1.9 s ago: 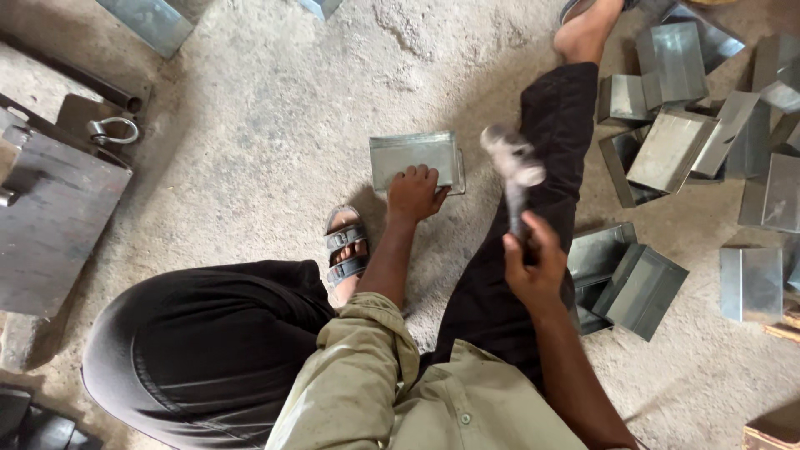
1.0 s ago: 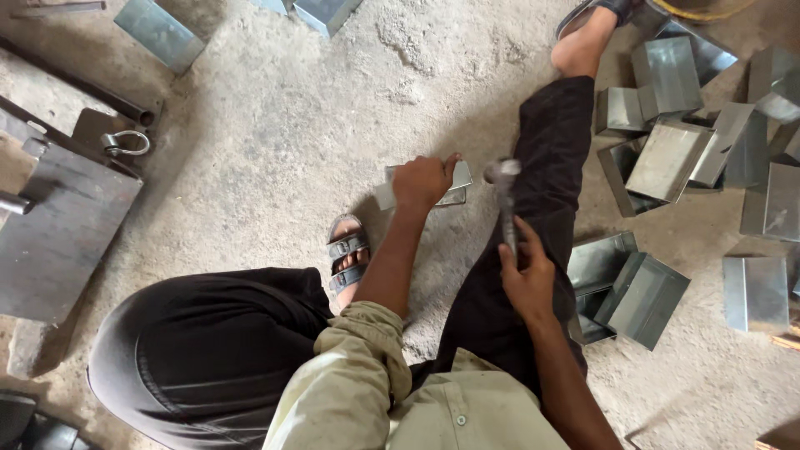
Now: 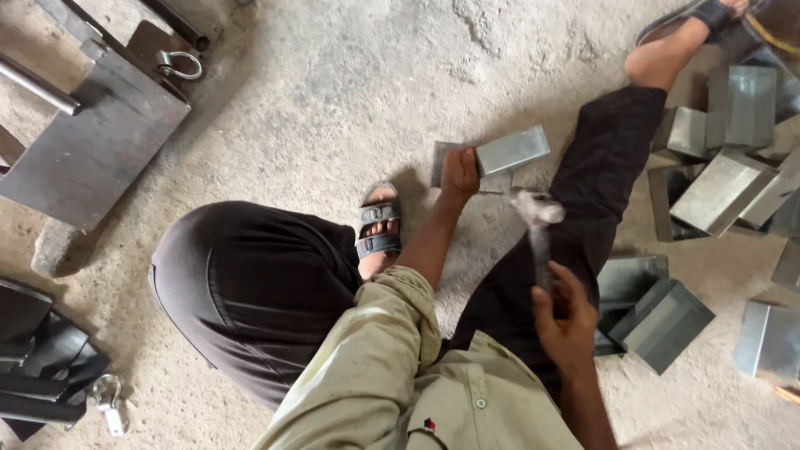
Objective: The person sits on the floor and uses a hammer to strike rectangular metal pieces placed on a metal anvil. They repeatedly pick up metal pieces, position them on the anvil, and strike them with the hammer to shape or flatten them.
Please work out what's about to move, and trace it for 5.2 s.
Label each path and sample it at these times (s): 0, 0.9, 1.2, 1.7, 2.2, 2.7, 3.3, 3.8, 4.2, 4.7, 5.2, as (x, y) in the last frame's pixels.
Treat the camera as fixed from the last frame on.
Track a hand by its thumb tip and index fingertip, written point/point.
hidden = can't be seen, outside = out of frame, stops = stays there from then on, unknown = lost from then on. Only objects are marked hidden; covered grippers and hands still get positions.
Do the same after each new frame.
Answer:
ball-peen hammer: (540, 244) (575, 235) (593, 215) (536, 165) (621, 167) (592, 186) (532, 167) (551, 172) (603, 167) (564, 182) (554, 183)
rectangular sheet-metal tray: (511, 151) (456, 172) (457, 180) (460, 176) (477, 157) (522, 139) (531, 154) (503, 158) (482, 153) stops
left hand: (473, 153)/(473, 151) (486, 166)/(497, 157) (448, 159)/(476, 138) (466, 151)/(479, 137) (497, 153)/(500, 139) (493, 157)/(494, 130) (501, 167)/(499, 140) (507, 160)/(509, 140) (500, 146)/(503, 133) stops
right hand: (535, 293)/(552, 267) (564, 281)/(582, 255) (571, 265)/(596, 243) (529, 204)/(545, 182) (583, 215)/(618, 196) (575, 243)/(601, 214) (529, 223)/(545, 188) (546, 230)/(564, 199) (572, 218)/(600, 196) (549, 219)/(572, 195) (550, 223)/(569, 199)

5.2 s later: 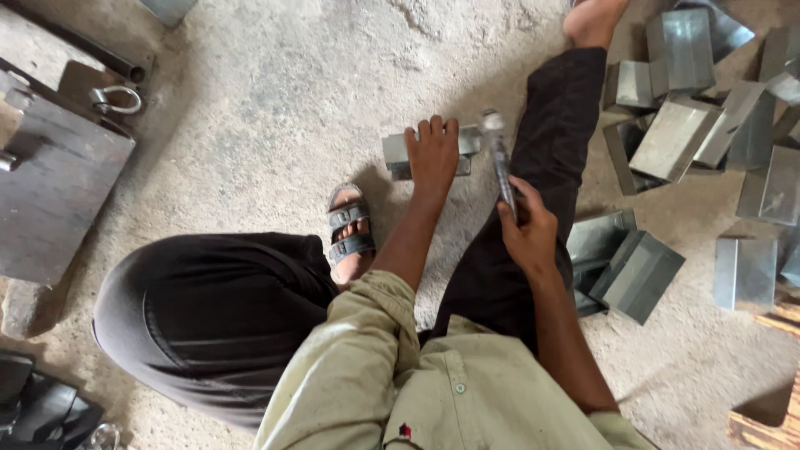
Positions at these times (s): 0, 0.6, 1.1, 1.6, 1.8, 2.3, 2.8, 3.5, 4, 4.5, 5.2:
ball-peen hammer: (500, 162) (518, 158) (497, 156) (464, 148) (501, 158) (477, 192) (492, 190) (507, 167) (535, 154) (501, 181) (512, 199)
rectangular sheet-metal tray: (431, 148) (431, 150) (472, 135) (474, 129) (437, 152) (420, 152) (420, 152) (415, 127) (415, 138) (414, 150) (410, 148)
left hand: (447, 133)/(447, 124) (447, 136)/(447, 126) (448, 149)/(443, 128) (442, 151)/(438, 125) (414, 143)/(408, 120) (415, 139)/(402, 119) (449, 171)/(447, 155) (440, 161)/(433, 151) (451, 146)/(432, 147) (449, 120)/(427, 143) (432, 113)/(426, 139)
right hand: (502, 203)/(517, 176) (509, 198)/(524, 174) (487, 214)/(506, 180) (474, 193)/(482, 161) (498, 208)/(512, 176) (476, 216)/(483, 194) (486, 209)/(496, 190) (499, 214)/(516, 190) (523, 213)/(544, 187) (498, 218)/(514, 191) (507, 241)/(522, 212)

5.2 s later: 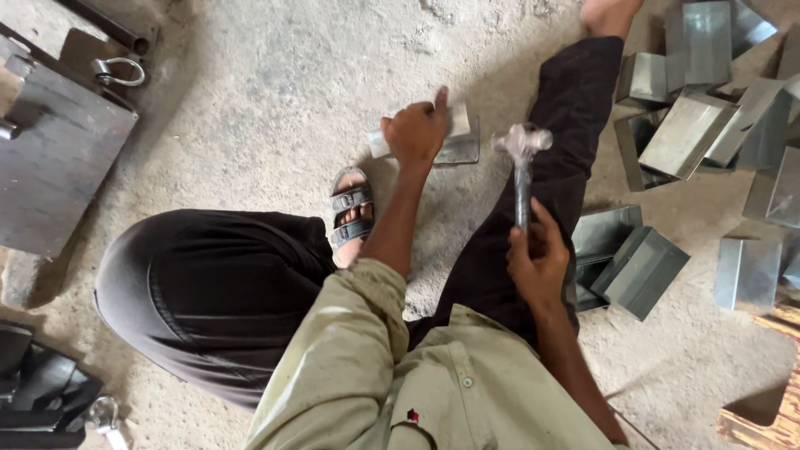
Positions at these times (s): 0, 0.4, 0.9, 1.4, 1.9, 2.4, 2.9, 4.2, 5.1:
ball-peen hammer: (521, 185) (446, 197) (509, 180) (521, 184) (513, 179) (461, 104) (467, 118) (505, 165) (502, 183)
rectangular sheet-metal tray: (419, 130) (460, 117) (440, 118) (433, 118) (431, 138) (432, 136) (422, 137) outside outside
left hand: (443, 95)/(435, 122) (418, 112)/(428, 137) (455, 137)/(447, 136) (448, 142)/(445, 131) (409, 135)/(401, 101) (410, 130)/(403, 101) (402, 135)/(392, 100) (412, 127)/(409, 119) (386, 136)/(391, 137)
right hand: (514, 228)/(531, 199) (477, 241)/(493, 213) (512, 233)/(529, 207) (512, 230)/(526, 204) (504, 227)/(518, 201) (471, 149)/(483, 126) (470, 162)/(480, 139) (508, 199)/(512, 182) (604, 252)/(684, 255)

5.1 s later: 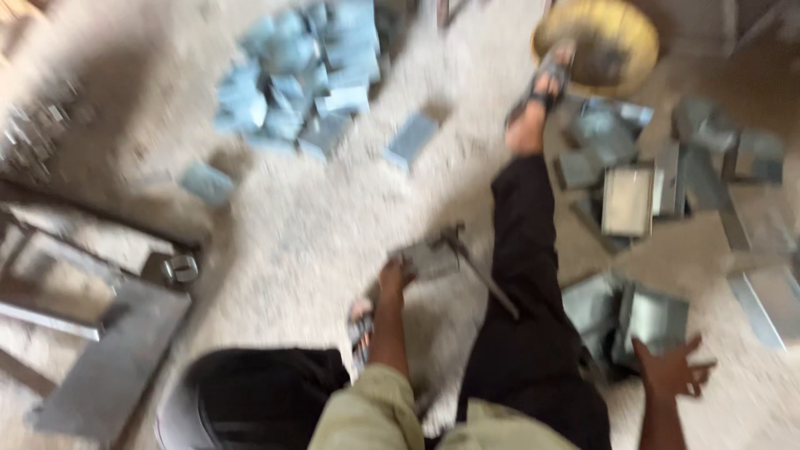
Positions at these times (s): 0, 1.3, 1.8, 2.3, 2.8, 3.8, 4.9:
ball-peen hammer: (478, 269) (478, 269) (478, 269) (478, 269) (473, 254) (454, 241) (472, 231)
rectangular sheet-metal tray: (650, 325) (653, 359) (702, 341) (528, 239) (414, 242) (425, 255) (432, 237)
left hand: (398, 251)/(403, 250) (410, 236)/(409, 229) (407, 241)/(405, 235) (469, 236)/(479, 220) (397, 230)/(378, 209) (424, 230)/(445, 217) (452, 223)/(449, 216)
right hand: (627, 333)/(709, 327) (658, 359)/(672, 376) (723, 372)/(714, 379) (567, 261)/(550, 262) (476, 268)/(495, 248) (475, 270)/(484, 241) (493, 259)/(502, 230)

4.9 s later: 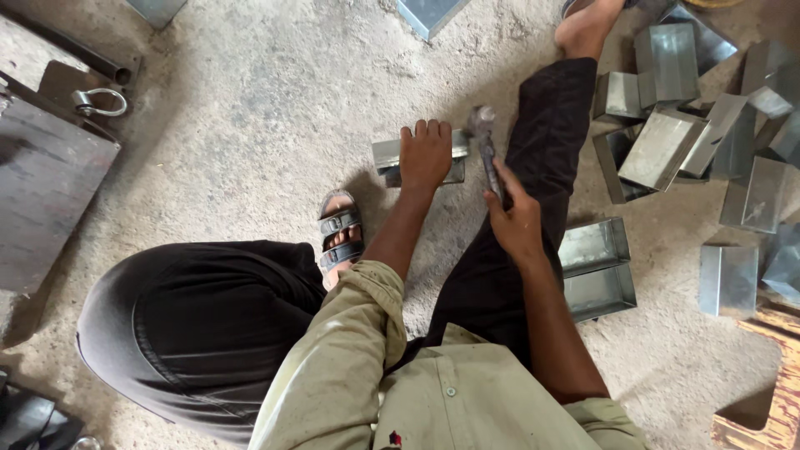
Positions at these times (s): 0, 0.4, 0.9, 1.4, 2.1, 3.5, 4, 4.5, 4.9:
ball-peen hammer: (489, 159) (491, 179) (356, 230) (314, 234) (385, 229) (488, 210) (494, 210) (452, 195) (404, 184)
rectangular sheet-metal tray: (420, 155) (420, 156) (462, 143) (465, 146) (440, 148) (392, 162) (379, 177) (404, 178) (407, 171)
left hand: (443, 141)/(441, 132) (441, 141)/(439, 128) (435, 162)/(427, 137) (440, 165)/(431, 141) (440, 146)/(436, 127) (337, 143)/(360, 153) (387, 156)/(362, 131) (387, 162)/(382, 151) (404, 153)/(391, 141)
right hand: (491, 190)/(506, 158) (488, 195)/(504, 160) (481, 222)/(505, 178) (451, 216)/(459, 179) (480, 219)/(494, 181) (478, 219)/(483, 196) (476, 223)/(484, 197) (453, 213)/(457, 199) (430, 206)/(432, 218)

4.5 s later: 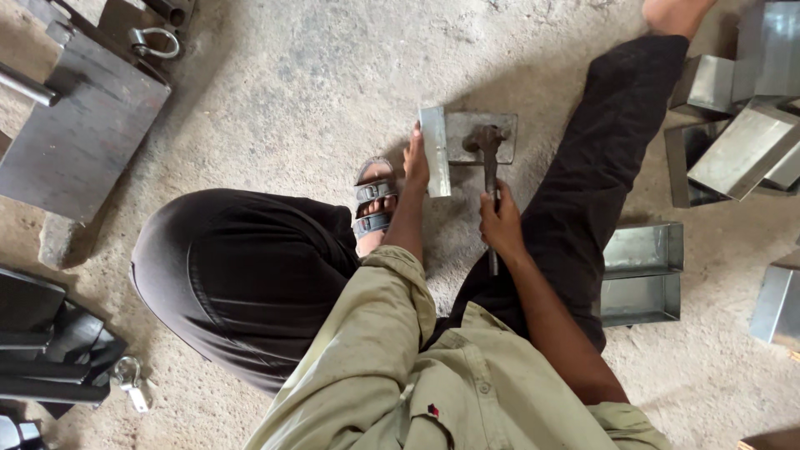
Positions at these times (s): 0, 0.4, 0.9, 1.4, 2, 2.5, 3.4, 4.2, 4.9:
ball-peen hammer: (490, 179) (463, 174) (476, 136) (466, 151) (470, 154) (465, 150) (459, 176) (458, 185) (459, 157)
rectangular sheet-metal tray: (435, 151) (439, 144) (441, 151) (441, 135) (442, 132) (437, 130) (437, 122) (440, 119) (431, 141)
left hand: (419, 132)/(415, 120) (439, 125)/(426, 109) (438, 127)/(428, 112) (438, 113)/(430, 98) (437, 112)/(433, 94) (431, 105)/(428, 84) (434, 95)/(429, 72) (435, 93)/(430, 71) (427, 118)/(419, 99)
right hand: (482, 195)/(488, 180) (458, 184)/(458, 196) (474, 149)/(471, 168) (469, 159)/(470, 178) (464, 171)/(468, 183) (464, 167)/(468, 184) (459, 185)/(464, 205) (451, 196)/(458, 208) (463, 164)/(468, 176)

